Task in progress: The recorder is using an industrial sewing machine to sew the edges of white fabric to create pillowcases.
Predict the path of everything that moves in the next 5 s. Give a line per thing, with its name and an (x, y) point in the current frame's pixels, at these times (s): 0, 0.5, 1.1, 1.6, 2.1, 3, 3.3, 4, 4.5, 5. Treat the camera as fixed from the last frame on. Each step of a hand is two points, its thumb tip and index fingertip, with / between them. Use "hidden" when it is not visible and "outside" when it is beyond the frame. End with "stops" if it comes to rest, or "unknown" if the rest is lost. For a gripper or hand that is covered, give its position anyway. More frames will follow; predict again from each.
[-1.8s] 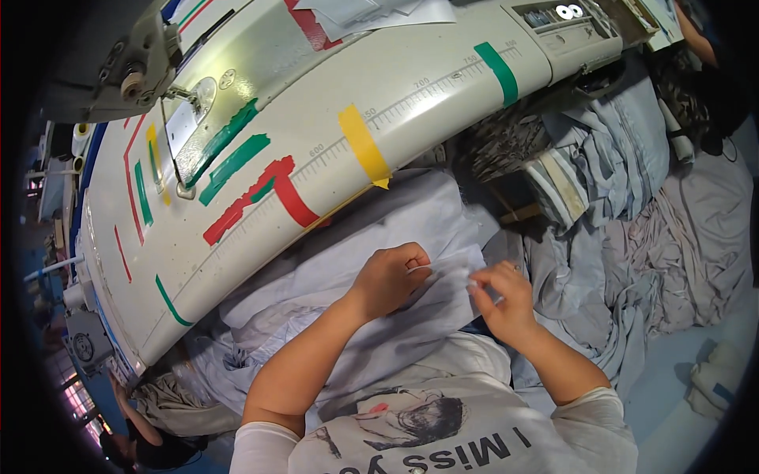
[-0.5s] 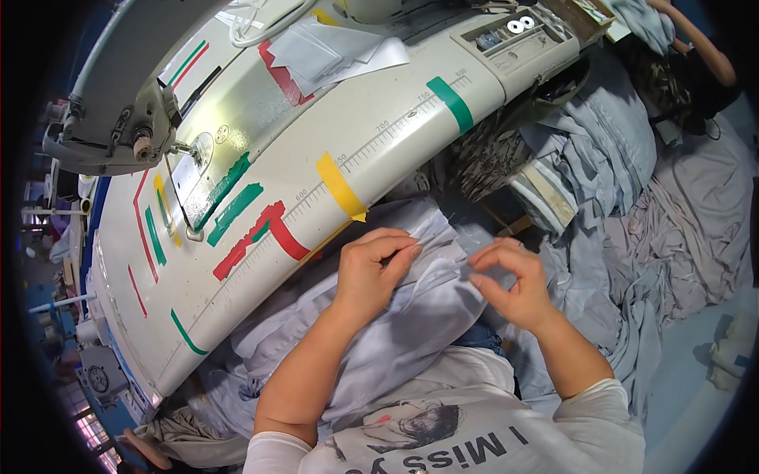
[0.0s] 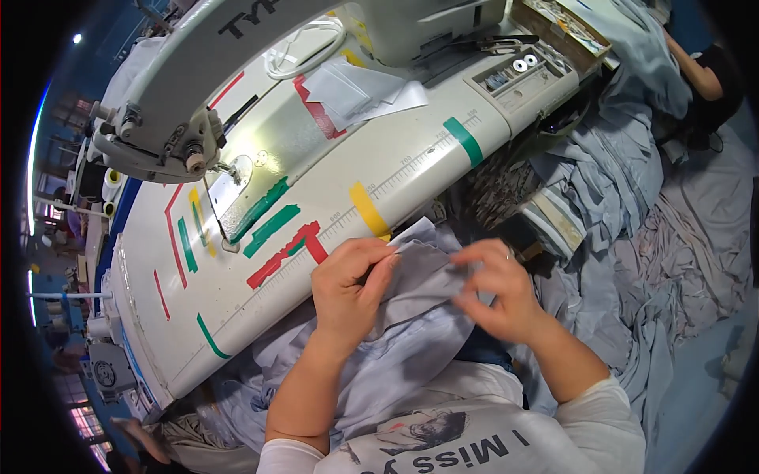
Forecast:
pale gray-white fabric piece: (409, 302) (411, 324) (403, 333) (351, 362) (330, 370) (327, 363) (335, 345) (331, 351) (308, 375) (288, 367)
left hand: (394, 261)/(393, 252) (408, 287)/(412, 278) (402, 320)/(391, 309) (289, 380)/(287, 379) (267, 379)/(263, 378) (260, 385)/(253, 384) (256, 386)/(251, 384) (247, 385)/(241, 385) (240, 384)/(236, 377) (222, 370)/(221, 369)
right hand: (459, 307)/(468, 298) (430, 284)/(432, 272) (449, 271)/(466, 272) (492, 246)/(511, 245) (491, 220)/(508, 223) (474, 224)/(483, 223) (452, 238)/(461, 235) (439, 261)/(439, 231) (454, 251)/(452, 245) (459, 219)/(465, 210)

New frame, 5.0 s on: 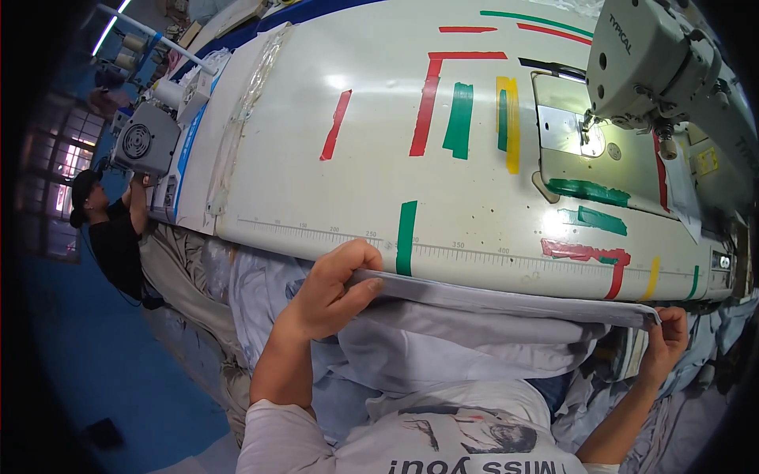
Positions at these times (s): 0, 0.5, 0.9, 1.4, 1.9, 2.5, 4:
pale gray-white fabric piece: (468, 334) (470, 323) (472, 309) (501, 305) (528, 308) (479, 304) (588, 250)
left hand: (372, 281)/(373, 279) (395, 266)/(400, 254) (402, 244)/(401, 238) (387, 248)/(380, 250) (367, 245)/(357, 252) (391, 251)/(384, 251) (560, 156)/(560, 143)
right hand: (652, 321)/(659, 319) (653, 307)/(661, 306) (652, 302)/(663, 303) (644, 303)/(657, 303) (631, 300)/(645, 302) (646, 301)/(660, 300) (612, 176)/(606, 160)

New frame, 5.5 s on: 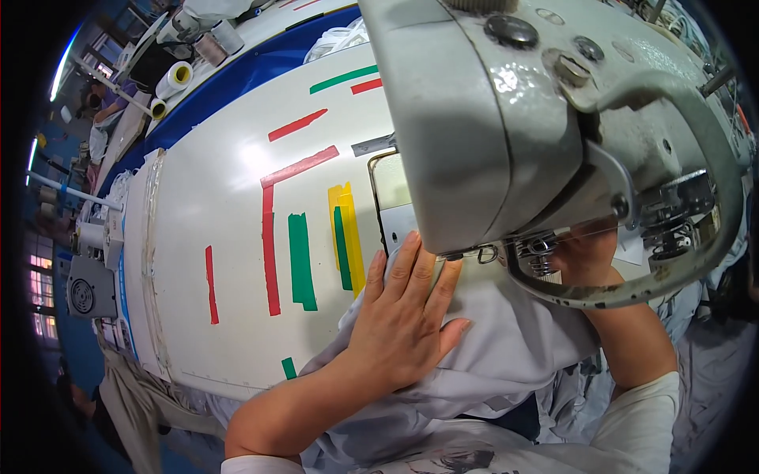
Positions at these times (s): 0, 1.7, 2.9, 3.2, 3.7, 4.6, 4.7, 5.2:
pale gray-white fabric piece: (486, 350) (427, 344) (304, 447) (297, 440) (353, 462) (350, 415) (348, 413) (343, 413)
left hand: (461, 324)/(449, 264) (351, 247)/(346, 248) unknown
right hand: (531, 228)/(536, 202) (414, 421)/(419, 410) (404, 432)/(391, 429) (415, 422)/(401, 419) (634, 385)/(631, 383) (462, 450)/(471, 446) (456, 442)/(463, 439) (454, 451)/(458, 443)

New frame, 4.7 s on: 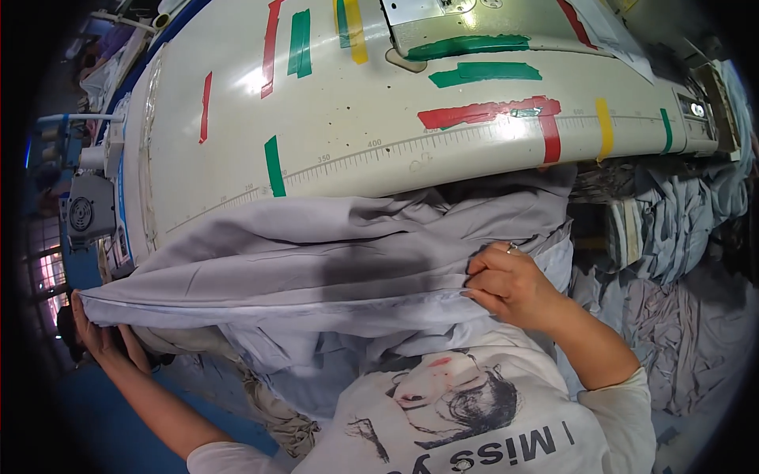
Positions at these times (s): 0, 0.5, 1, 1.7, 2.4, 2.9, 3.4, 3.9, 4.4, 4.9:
pale gray-white fabric piece: (344, 270) (339, 273) (356, 272) (363, 288) (388, 274) (423, 276) (326, 289) (346, 283) (358, 277) (375, 258)
left hand: (80, 303)/(76, 288) (79, 298)/(77, 286) (86, 293)/(90, 283) (116, 327)/(119, 318) (212, 274)/(208, 253) (249, 348)/(248, 329) unknown
right hand: (472, 295)/(481, 290) (470, 311)/(474, 300) (565, 278)/(570, 269) (518, 269)/(524, 263) (508, 260)/(520, 258) (517, 271)/(525, 263) (503, 262)/(507, 255) (526, 276)/(528, 272) (512, 266)/(521, 265) (505, 272)/(517, 269)

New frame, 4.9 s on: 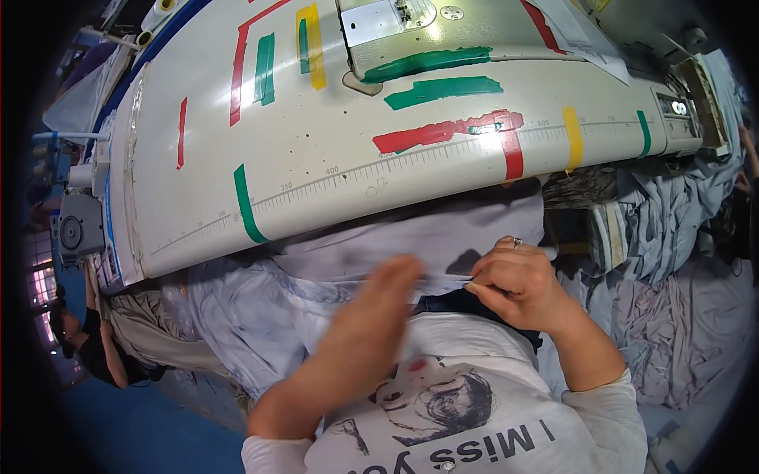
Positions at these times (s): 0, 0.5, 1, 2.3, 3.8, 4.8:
pale gray-white fabric piece: (344, 278) (395, 266) (383, 282) (384, 255) (416, 205) (348, 276)
left hand: (382, 309)/(391, 268) (385, 290)/(396, 275) (323, 270)/(327, 270) (328, 218)/(333, 217) (335, 196)/(343, 186) (297, 262)/(288, 258)
right hand: (475, 288)/(487, 285) (499, 254)/(506, 254) (515, 260)/(524, 257) (568, 184)/(576, 180) (568, 151)/(588, 146) (585, 147)/(606, 144)

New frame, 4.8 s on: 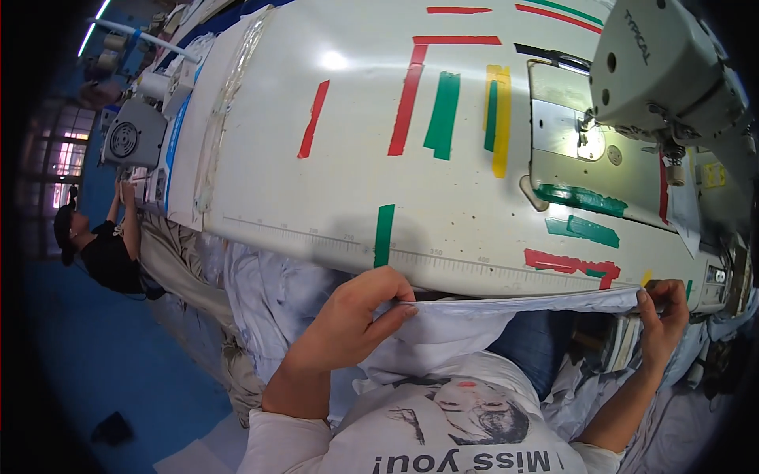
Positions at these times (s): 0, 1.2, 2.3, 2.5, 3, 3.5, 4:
pale gray-white fabric piece: (445, 332) (433, 309) (486, 304) (488, 304) (530, 272) (540, 255) (558, 255)
left hand: (413, 311)/(405, 304) (386, 255)/(385, 256) (355, 247)/(347, 249) (357, 248)/(349, 251) (568, 188)/(565, 181) (556, 165)/(557, 153) (550, 149)/(561, 146)
right hand: (642, 293)/(656, 296) (646, 293)/(659, 295) (628, 299)/(643, 304) (627, 301)/(643, 303) (584, 227)/(585, 222) (612, 162)/(604, 159) (626, 171)/(617, 151)

